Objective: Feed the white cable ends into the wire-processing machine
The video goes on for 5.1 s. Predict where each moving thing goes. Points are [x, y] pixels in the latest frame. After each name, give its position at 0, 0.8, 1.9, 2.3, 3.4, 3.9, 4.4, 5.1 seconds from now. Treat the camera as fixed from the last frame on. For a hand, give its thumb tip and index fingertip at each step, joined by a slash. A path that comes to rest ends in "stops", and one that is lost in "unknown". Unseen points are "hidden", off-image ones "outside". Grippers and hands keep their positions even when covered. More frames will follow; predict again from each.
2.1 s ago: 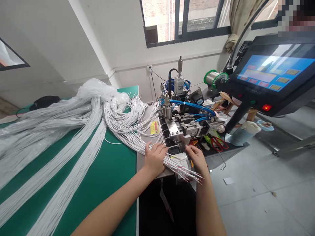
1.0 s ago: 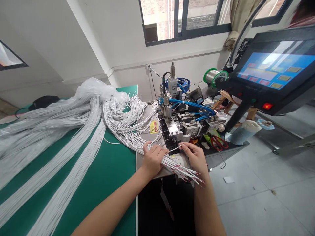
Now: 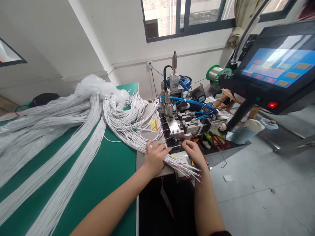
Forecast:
left hand: [164, 153]/[172, 148] [166, 150]/[168, 145] [166, 151]/[168, 151] [167, 152]/[169, 153] [162, 154]/[172, 147] [163, 154]/[171, 147] [167, 151]/[171, 144] [174, 162]/[177, 154]
right hand: [182, 144]/[185, 149] [187, 142]/[188, 149] [180, 143]/[179, 145] [182, 146]/[178, 147] [182, 144]/[184, 149] [184, 143]/[184, 149] [185, 163]/[179, 158] [194, 148]/[193, 148]

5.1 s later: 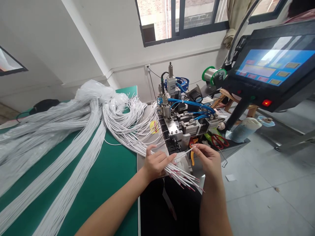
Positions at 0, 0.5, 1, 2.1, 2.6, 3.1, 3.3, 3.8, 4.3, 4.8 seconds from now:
single white cable: [183, 153] [179, 151] [176, 148] [174, 147] hidden hidden hidden hidden hidden hidden
single white cable: hidden hidden hidden hidden hidden [180, 154] [181, 151] [180, 151] [178, 149] [175, 147]
left hand: [173, 162]/[177, 155] [170, 158]/[174, 149] [167, 157]/[170, 149] [165, 155]/[169, 150] [167, 152]/[171, 147] [166, 155]/[173, 147] [168, 158]/[174, 152] [169, 156]/[169, 159] [166, 156]/[172, 150] [164, 156]/[170, 148]
right hand: [193, 148]/[192, 148] [191, 147]/[188, 147] [183, 146]/[183, 148] [181, 145]/[184, 150] [183, 158]/[182, 159] [184, 155]/[180, 154] [191, 149]/[190, 149] [191, 146]/[187, 145] [187, 145]/[183, 145] [182, 145]/[183, 148]

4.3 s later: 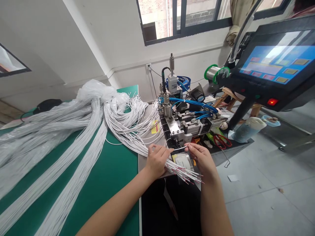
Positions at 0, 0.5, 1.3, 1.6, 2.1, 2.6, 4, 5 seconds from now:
single white cable: hidden hidden hidden hidden [181, 158] [181, 152] [177, 147] hidden
right hand: [189, 145]/[184, 145] [183, 145]/[184, 148] [186, 144]/[188, 150] [189, 152]/[189, 155] [188, 161]/[182, 159] [191, 146]/[189, 147] [182, 145]/[185, 149] [189, 164]/[186, 162]

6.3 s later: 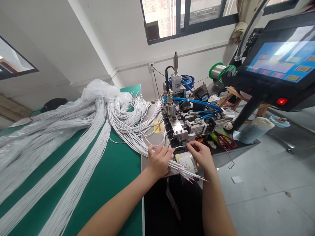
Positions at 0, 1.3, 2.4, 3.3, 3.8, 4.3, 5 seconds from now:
left hand: [169, 155]/[174, 149] [171, 151]/[175, 146] [167, 156]/[175, 149] [168, 155]/[174, 148] [169, 152]/[172, 143] [169, 152]/[174, 147] [168, 155]/[175, 150]
right hand: [187, 145]/[187, 148] [191, 157]/[191, 157] [187, 148]/[187, 149] [191, 145]/[192, 150] [192, 151]/[191, 154] [183, 159]/[181, 161] [184, 146]/[184, 149]

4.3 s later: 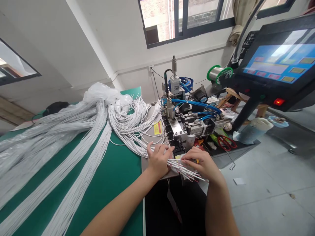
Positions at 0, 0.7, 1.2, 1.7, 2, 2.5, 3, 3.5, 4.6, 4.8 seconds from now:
single white cable: hidden hidden hidden hidden hidden hidden hidden [180, 155] [180, 148] [180, 148]
left hand: [169, 154]/[174, 148] [168, 156]/[175, 152] [167, 156]/[175, 150] [167, 157]/[176, 149] [167, 157]/[176, 150] [169, 152]/[173, 146] [170, 151]/[173, 149] [172, 155]/[174, 156] [169, 158]/[176, 149] [168, 158]/[176, 149]
right hand: [183, 160]/[181, 162] [184, 147]/[184, 151] [187, 145]/[187, 149] [186, 146]/[189, 151] [186, 146]/[188, 151] [190, 145]/[191, 152] [184, 168]/[180, 166] [186, 154]/[184, 154] [186, 145]/[187, 149] [185, 145]/[189, 150]

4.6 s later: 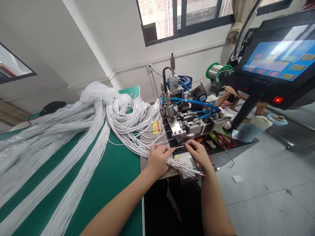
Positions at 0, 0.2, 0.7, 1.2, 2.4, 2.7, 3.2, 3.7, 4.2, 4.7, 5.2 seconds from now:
left hand: [168, 158]/[175, 148] [168, 157]/[175, 149] [169, 154]/[174, 148] [170, 153]/[174, 148] [172, 156]/[175, 155] [171, 155]/[174, 154] [169, 158]/[176, 150] stops
right hand: [186, 144]/[186, 148] [185, 144]/[188, 149] [189, 144]/[190, 150] [185, 164]/[183, 162] [187, 147]/[185, 147] [187, 149]/[183, 148] [187, 147]/[187, 148] [185, 145]/[187, 149] [191, 146]/[191, 152] [185, 163]/[182, 162] [186, 149]/[185, 151]

